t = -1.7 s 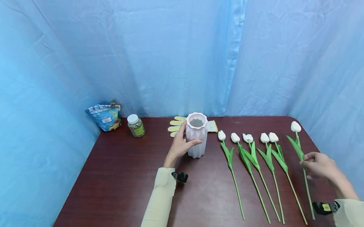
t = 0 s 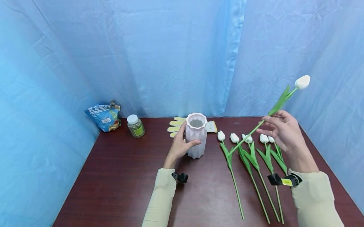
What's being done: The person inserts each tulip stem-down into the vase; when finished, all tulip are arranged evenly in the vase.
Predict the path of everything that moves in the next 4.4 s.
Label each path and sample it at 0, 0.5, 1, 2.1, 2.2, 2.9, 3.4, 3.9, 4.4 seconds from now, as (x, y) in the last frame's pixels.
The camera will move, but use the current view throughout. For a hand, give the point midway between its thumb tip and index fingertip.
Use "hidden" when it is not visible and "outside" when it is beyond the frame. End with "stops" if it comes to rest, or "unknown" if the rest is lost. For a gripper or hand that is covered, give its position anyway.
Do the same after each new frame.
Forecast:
white artificial tulip: (273, 112) (268, 103) (258, 95) (211, 88) (207, 89) (191, 100) (188, 112) (190, 116) (190, 117)
right hand: (270, 117) (261, 105) (252, 97) (209, 93) (205, 94) (194, 106) (193, 117) (197, 114) (219, 101)

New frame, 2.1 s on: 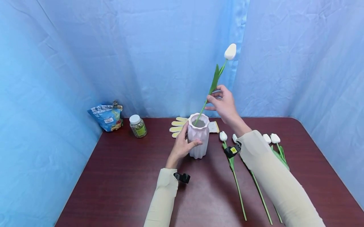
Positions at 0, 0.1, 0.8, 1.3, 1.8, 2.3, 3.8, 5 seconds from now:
white artificial tulip: (213, 88) (209, 89) (193, 100) (190, 112) (192, 117) stops
right hand: (211, 93) (208, 94) (197, 106) (195, 118) (199, 114) (221, 101) (294, 138) (289, 169)

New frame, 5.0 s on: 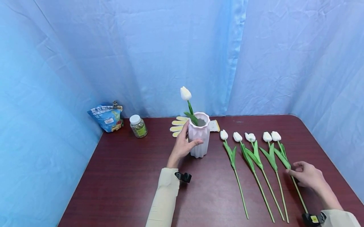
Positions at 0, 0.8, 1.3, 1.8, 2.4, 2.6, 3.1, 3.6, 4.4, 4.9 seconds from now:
white artificial tulip: (287, 165) (288, 166) (291, 166) (294, 164) (297, 162) (296, 160) (291, 157) (286, 153) (282, 136) (277, 117)
right hand: (290, 167) (291, 171) (294, 171) (295, 168) (296, 165) (292, 164) (287, 159) (281, 153) (276, 136) (270, 118)

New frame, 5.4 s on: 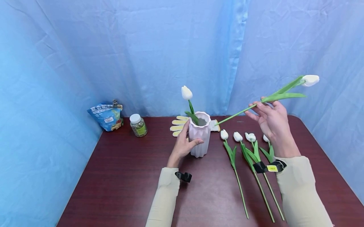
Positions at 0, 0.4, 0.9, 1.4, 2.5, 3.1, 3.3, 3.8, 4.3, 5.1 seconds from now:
white artificial tulip: (267, 100) (255, 91) (242, 89) (237, 89) (200, 111) (198, 114) stops
right hand: (260, 101) (247, 93) (234, 91) (228, 90) (205, 109) (221, 100) (231, 97) (257, 102) (274, 117) (282, 147)

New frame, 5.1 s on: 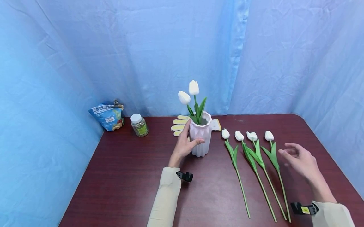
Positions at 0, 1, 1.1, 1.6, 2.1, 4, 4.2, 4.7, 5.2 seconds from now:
white artificial tulip: (276, 165) (276, 165) (276, 165) (278, 164) (282, 163) hidden (291, 136) (287, 126) (281, 113)
right hand: (283, 147) (277, 166) (277, 168) (281, 168) (283, 166) unknown

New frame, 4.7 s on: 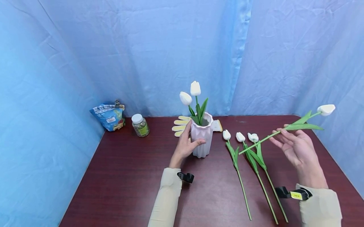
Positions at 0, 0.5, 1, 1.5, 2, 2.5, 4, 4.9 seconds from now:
white artificial tulip: (289, 127) (283, 114) (277, 102) (265, 93) (249, 91) (225, 104) (207, 120) (207, 120)
right hand: (285, 128) (278, 116) (270, 103) (257, 94) (242, 93) (220, 108) (262, 120) (276, 143)

